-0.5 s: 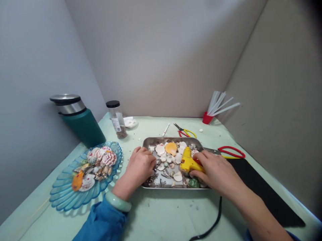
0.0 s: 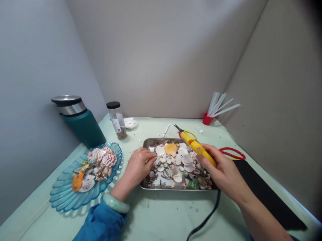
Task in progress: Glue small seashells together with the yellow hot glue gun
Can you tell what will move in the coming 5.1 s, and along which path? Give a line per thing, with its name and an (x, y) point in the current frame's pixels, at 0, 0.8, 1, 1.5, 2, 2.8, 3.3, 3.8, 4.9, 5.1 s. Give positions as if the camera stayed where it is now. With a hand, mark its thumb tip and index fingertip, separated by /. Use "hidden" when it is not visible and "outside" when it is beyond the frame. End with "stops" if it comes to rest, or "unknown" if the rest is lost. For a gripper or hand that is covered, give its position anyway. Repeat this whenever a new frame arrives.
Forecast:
yellow hot glue gun: (199, 150) (185, 165) (184, 165) (183, 166) (184, 166) (183, 166) (183, 165) (183, 165) (179, 165) (180, 163)
left hand: (156, 158)/(158, 160) (154, 155)/(155, 155) stops
right hand: (198, 156)/(195, 149) (178, 174)/(175, 170) (176, 175)/(173, 167) (175, 175)/(172, 165) (174, 173)/(173, 166) (175, 174)/(173, 167) (175, 173)/(174, 167) (175, 173)/(174, 167) (172, 174)/(170, 169) (172, 172)/(170, 167)

